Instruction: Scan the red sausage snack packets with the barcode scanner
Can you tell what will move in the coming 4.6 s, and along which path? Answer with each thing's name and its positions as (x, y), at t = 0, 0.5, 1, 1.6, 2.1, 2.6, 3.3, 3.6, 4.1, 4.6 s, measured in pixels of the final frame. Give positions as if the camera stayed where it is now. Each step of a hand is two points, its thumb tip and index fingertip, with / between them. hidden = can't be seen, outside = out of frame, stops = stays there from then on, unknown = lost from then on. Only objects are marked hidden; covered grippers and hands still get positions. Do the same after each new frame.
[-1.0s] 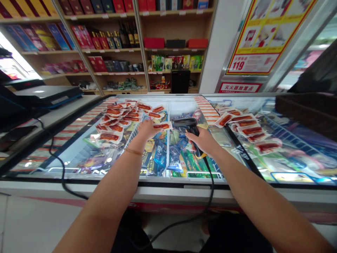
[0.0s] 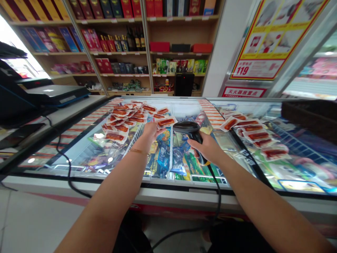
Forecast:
black handheld barcode scanner: (192, 131) (189, 132) (188, 133) (189, 132) (248, 129) (289, 130) (199, 124) (201, 131) (200, 132) (199, 133)
red sausage snack packet: (166, 122) (167, 123) (167, 120) (169, 122) (223, 128) hidden hidden hidden hidden hidden
red sausage snack packet: (158, 116) (158, 116) (158, 116) (158, 116) (158, 116) (158, 116) (168, 120) (175, 127) (175, 127) (177, 135)
left hand: (160, 125)/(160, 120) (162, 123)/(161, 119) (161, 119)/(162, 118) (164, 121)/(164, 119) (207, 125)/(207, 126) unknown
right hand: (188, 141)/(192, 141) (186, 142)/(191, 143) (186, 144)/(189, 143) (187, 143)/(190, 142) (239, 137)/(243, 139) (273, 134)/(279, 139) (193, 131)/(197, 132) (194, 136)/(198, 138) (193, 138)/(198, 140) (193, 139)/(198, 141)

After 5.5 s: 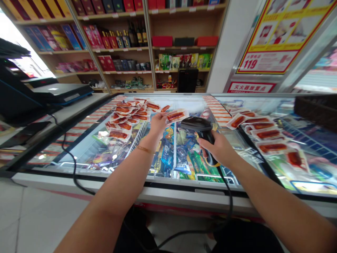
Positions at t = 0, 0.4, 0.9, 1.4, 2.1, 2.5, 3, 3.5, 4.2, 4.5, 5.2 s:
black handheld barcode scanner: (202, 129) (197, 131) (197, 131) (222, 122) (295, 129) (229, 112) (213, 122) (208, 126) (202, 129) (198, 131) (198, 132)
red sausage snack packet: (165, 109) (165, 109) (165, 109) (165, 109) (165, 109) (165, 108) (173, 115) (173, 122) (174, 116) stops
right hand: (197, 139)/(200, 139) (194, 145)/(198, 144) (195, 145)/(197, 144) (217, 133)/(221, 134) (279, 137)/(285, 140) (221, 121)/(226, 123) (207, 130)/(210, 131) (204, 133)/(208, 134) (200, 140)/(204, 140) (196, 144)/(200, 144) (196, 144)/(199, 143)

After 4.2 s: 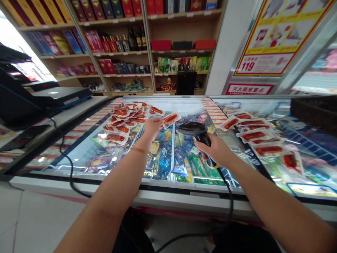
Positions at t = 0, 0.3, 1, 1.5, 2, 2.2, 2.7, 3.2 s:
black handheld barcode scanner: (197, 132) (194, 134) (194, 135) (229, 120) (297, 129) (271, 122) (207, 118) (208, 124)
red sausage snack packet: (171, 119) (170, 118) (172, 119) (200, 121) (247, 115) (247, 118) (248, 126) (248, 126)
red sausage snack packet: (156, 110) (156, 110) (156, 110) (156, 110) (156, 110) (156, 110) (158, 111) (175, 124)
left hand: (167, 121)/(166, 119) (164, 119)/(165, 117) (165, 120)/(166, 117) (192, 121)/(192, 120) (231, 117)/(230, 111) (203, 114)/(199, 107) (160, 113)/(161, 112) (175, 121)/(172, 129)
right hand: (195, 143)/(200, 143) (191, 147)/(195, 147) (192, 147)/(195, 146) (222, 130)/(225, 131) (280, 135)/(287, 138) (258, 129)/(263, 133) (202, 124)/(205, 126) (203, 131)/(206, 133)

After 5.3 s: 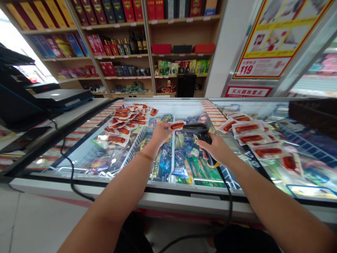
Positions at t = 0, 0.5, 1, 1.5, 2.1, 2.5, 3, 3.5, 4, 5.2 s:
black handheld barcode scanner: (200, 132) (200, 131) (199, 131) (203, 128) (290, 122) (269, 118) (207, 118) (209, 125) (207, 126) (202, 129)
red sausage snack packet: (177, 126) (174, 118) (172, 114) (178, 117) (243, 113) (244, 115) (245, 119) stops
red sausage snack packet: (154, 112) (154, 112) (154, 112) (154, 112) (154, 112) (154, 112) (153, 111) (163, 116) (166, 118) (172, 131)
left hand: (173, 130)/(174, 126) (169, 127)/(169, 117) (167, 125)/(168, 114) (174, 127)/(174, 115) (235, 122)/(237, 112) (205, 116)/(201, 109) (164, 117)/(157, 113) (176, 122)/(169, 123) (167, 119)/(165, 119) (167, 131)/(164, 135)
right hand: (196, 141)/(201, 142) (195, 142)/(200, 143) (195, 143)/(198, 144) (199, 137)/(202, 138) (275, 127)/(279, 130) (256, 125)/(261, 128) (201, 124)/(204, 126) (201, 132)/(205, 133) (201, 133)/(204, 134) (196, 138)/(200, 138)

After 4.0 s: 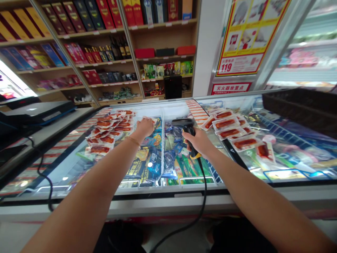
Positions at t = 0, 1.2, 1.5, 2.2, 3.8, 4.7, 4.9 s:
black handheld barcode scanner: (187, 126) (183, 130) (181, 133) (170, 140) (236, 112) (182, 128) (183, 128)
red sausage snack packet: (152, 122) (158, 134) (156, 134) (151, 123) hidden hidden hidden
red sausage snack packet: (99, 149) (99, 149) (99, 149) (99, 149) (99, 149) (103, 151) (123, 148)
left hand: (152, 123)/(151, 123) (152, 135)/(150, 139) (147, 131)/(148, 133) (141, 125)/(143, 124) (195, 109)/(192, 107) (107, 153)/(107, 146) (124, 152)/(119, 151)
right hand: (182, 134)/(185, 134) (178, 139)/(182, 138) (176, 141)/(181, 140) (167, 152)/(172, 150) (228, 118)/(232, 120) (177, 133)/(181, 133) (178, 132)/(181, 133)

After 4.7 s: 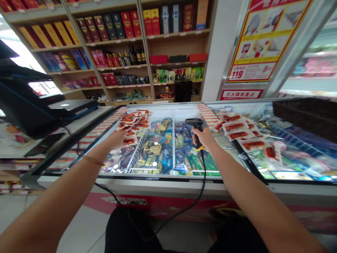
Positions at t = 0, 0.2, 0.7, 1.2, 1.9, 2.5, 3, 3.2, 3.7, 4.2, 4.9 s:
black handheld barcode scanner: (196, 126) (197, 127) (195, 125) (188, 130) (182, 134) (187, 128) (246, 116) (266, 117) (234, 115) (197, 123) (200, 124)
red sausage snack packet: (128, 141) (145, 140) (171, 124) (167, 125) (166, 123) (169, 123) (214, 113) (242, 109) (237, 113) (233, 117) (233, 117)
red sausage snack packet: (141, 125) (141, 125) (141, 125) (141, 125) (141, 125) (141, 125) (141, 125) (141, 125) (141, 125) (144, 125) (174, 131)
left hand: (129, 144)/(129, 139) (144, 144)/(140, 143) (171, 127)/(169, 125) (167, 130)/(168, 127) (166, 126)/(163, 123) (167, 127)/(164, 124) (204, 117)/(204, 114) (225, 114)/(227, 109) (192, 118)/(192, 112) (153, 123)/(153, 121) (169, 129)/(169, 131)
right hand: (191, 130)/(194, 131) (192, 130)/(195, 131) (190, 130)/(194, 132) (184, 137)/(188, 137) (181, 142)/(183, 142) (185, 136)/(188, 136) (236, 122)/(240, 124) (255, 123)/(260, 125) (228, 121)/(232, 124) (192, 128)/(195, 129) (195, 129)/(197, 129)

